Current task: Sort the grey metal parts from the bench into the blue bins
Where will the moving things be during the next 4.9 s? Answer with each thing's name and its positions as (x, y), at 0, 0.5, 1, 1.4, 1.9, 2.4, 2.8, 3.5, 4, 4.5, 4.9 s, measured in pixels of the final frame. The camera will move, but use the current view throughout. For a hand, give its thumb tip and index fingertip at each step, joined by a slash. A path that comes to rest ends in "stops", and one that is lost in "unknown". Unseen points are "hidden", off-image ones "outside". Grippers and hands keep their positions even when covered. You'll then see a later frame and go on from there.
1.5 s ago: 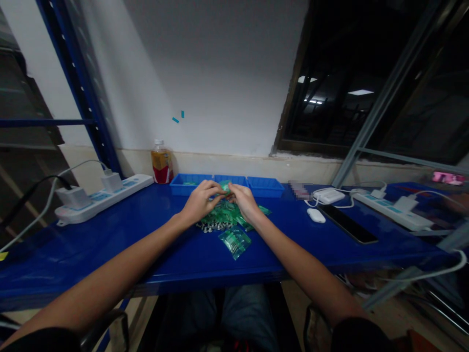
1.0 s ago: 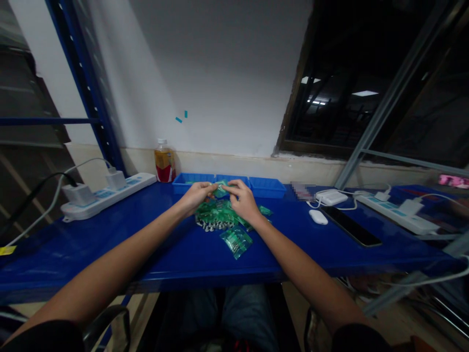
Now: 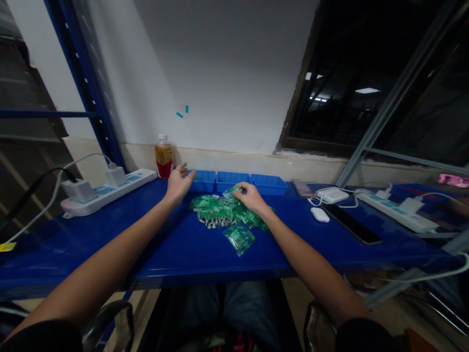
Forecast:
small green plastic bag: (232, 194) (223, 186) (232, 184) (220, 182) (222, 188) (231, 186) (217, 185) hidden hidden hidden hidden
small green plastic bag: hidden hidden hidden hidden hidden hidden hidden (208, 206) (224, 186) (228, 183) (228, 185)
left hand: (196, 173)/(192, 167) (222, 185)/(218, 178) (228, 191)/(230, 191) (223, 182)/(221, 183) (227, 186)/(225, 186) (232, 196)/(232, 189) (216, 183)/(213, 186) (214, 198)/(210, 193) (220, 186)/(221, 185) (223, 187)/(222, 182) (221, 184)/(220, 186)
right hand: (233, 194)/(233, 191) (227, 194)/(225, 191) (231, 185)/(229, 186) (228, 193)/(222, 185) (231, 194)/(223, 187) (236, 183)/(233, 181) (227, 195)/(221, 190) (232, 195)/(230, 193) (230, 184)/(226, 195) (235, 185)/(233, 185) (230, 192)/(230, 190)

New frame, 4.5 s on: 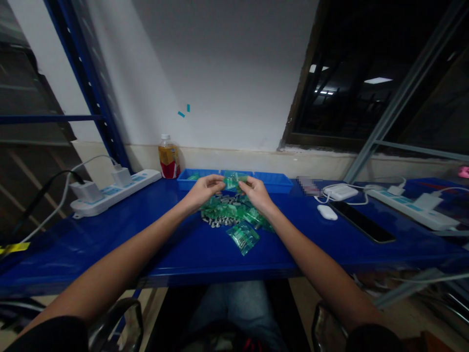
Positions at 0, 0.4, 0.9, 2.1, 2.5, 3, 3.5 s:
small green plastic bag: (231, 182) (231, 184) (233, 184) (224, 184) (219, 176) hidden hidden
small green plastic bag: hidden hidden hidden hidden hidden (206, 206) (231, 190)
left hand: (225, 185)/(225, 181) (224, 183)/(223, 185) (223, 187)/(227, 187) (221, 178)/(224, 188) (215, 181)/(214, 181) (210, 203)/(208, 196) (225, 193)/(230, 191)
right hand: (238, 184)/(236, 184) (233, 190)/(233, 188) (238, 183)/(239, 177) (236, 188)/(228, 184) (240, 189)/(231, 184) (239, 191)/(235, 190) (234, 182)/(233, 193)

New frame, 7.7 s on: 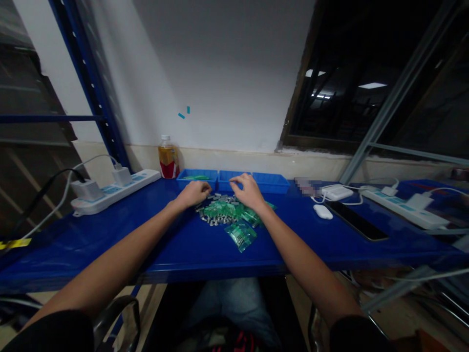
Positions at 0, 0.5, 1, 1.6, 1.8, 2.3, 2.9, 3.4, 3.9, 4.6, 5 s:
small green plastic bag: (215, 209) (219, 204) (221, 186) (229, 183) (231, 178) (201, 160) hidden hidden hidden hidden hidden
small green plastic bag: hidden hidden hidden hidden hidden (233, 208) (236, 205) (239, 174) (234, 180) stops
left hand: (212, 191)/(212, 193) (216, 208)/(217, 197) (220, 180)/(218, 185) (221, 189)/(226, 186) (225, 188)/(229, 188) (199, 164)/(198, 164) (230, 207)/(227, 206) (231, 172)/(233, 176) (231, 172)/(232, 183) (233, 180)/(235, 188) (233, 175)/(233, 179)
right hand: (232, 184)/(229, 183) (222, 197)/(221, 195) (226, 187)/(226, 185) (228, 179)/(225, 188) (230, 179)/(227, 182) (243, 179)/(238, 171) (234, 207)/(233, 201) (241, 167)/(237, 173) (241, 183)/(237, 183) (244, 182)/(241, 182) (245, 186)/(239, 187)

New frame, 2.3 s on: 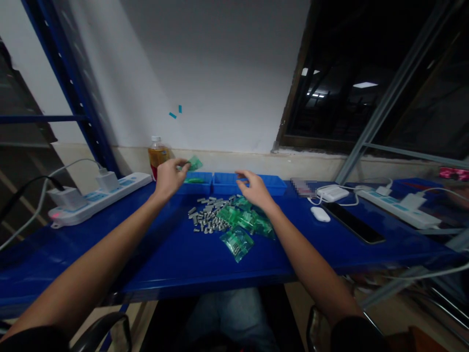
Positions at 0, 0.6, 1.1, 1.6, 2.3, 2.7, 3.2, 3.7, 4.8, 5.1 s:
small green plastic bag: (229, 214) (232, 211) (235, 178) (230, 185) (234, 186) (231, 185) (235, 186) (231, 187) (234, 185) (228, 178)
left hand: (192, 168)/(191, 168) (225, 213)/(222, 211) (226, 177)/(228, 181) (227, 176)/(227, 188) (228, 185)/(230, 193) (228, 180)/(229, 184) (223, 185)/(229, 191) (228, 179)/(229, 189) (223, 189)/(228, 187) (218, 187)/(221, 186)
right hand: (238, 183)/(233, 175) (230, 213)/(229, 206) (236, 171)/(233, 177) (237, 188)/(233, 188) (240, 187)/(237, 187) (242, 191)/(234, 192) (241, 182)/(238, 187) (244, 190)/(236, 188) (241, 180)/(236, 188) (233, 180)/(231, 181)

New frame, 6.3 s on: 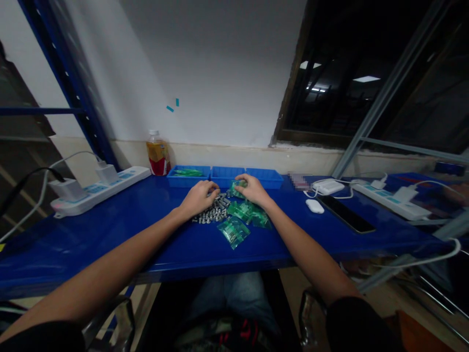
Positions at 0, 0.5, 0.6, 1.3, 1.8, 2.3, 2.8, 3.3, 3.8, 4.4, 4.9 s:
small green plastic bag: (238, 188) (224, 187) (223, 186) (224, 186) (230, 186) (230, 182) (230, 185) (225, 186) (227, 179) (227, 184) (193, 161)
left hand: (220, 191)/(219, 192) (220, 184)/(217, 187) (219, 184)/(216, 186) (220, 185)/(217, 185) (225, 189)/(225, 186) (225, 186)/(223, 189) (223, 180)/(223, 185) (221, 187)/(226, 185) (217, 188)/(226, 185) (225, 187)/(222, 185) (187, 167)/(192, 162)
right hand: (236, 188)/(235, 180) (227, 186)/(228, 181) (229, 185)/(230, 183) (234, 188)/(234, 184) (239, 184)/(236, 182) (237, 182)/(233, 181) (239, 179)/(234, 180) (237, 186)/(225, 183) (231, 177)/(230, 182) (232, 183)/(230, 184) (236, 173)/(230, 177)

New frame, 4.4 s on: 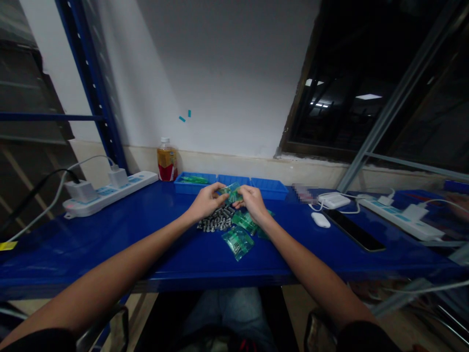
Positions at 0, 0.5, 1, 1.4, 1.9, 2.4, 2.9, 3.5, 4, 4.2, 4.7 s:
small green plastic bag: (233, 193) (202, 168) hidden hidden hidden hidden hidden hidden hidden hidden hidden
small green plastic bag: hidden hidden hidden (269, 215) (266, 207) (237, 201) (232, 200) (219, 191) (223, 193) stops
left hand: (231, 195)/(228, 193) (195, 174)/(200, 169) (201, 184)/(198, 174) (230, 207)/(230, 200) (229, 210)/(229, 207) (231, 200)/(233, 198) (231, 194)/(230, 193) (218, 182)/(216, 187) (219, 182)/(217, 189) (219, 181)/(219, 186) (222, 183)/(216, 193)
right hand: (238, 192)/(236, 193) (243, 182)/(237, 186) (253, 203)/(253, 200) (263, 210)/(260, 200) (264, 210)/(263, 205) (231, 206)/(233, 192) (233, 199)/(234, 202) (225, 187)/(228, 191) (222, 196)/(224, 196) (223, 193)/(225, 191) (225, 192)/(227, 185)

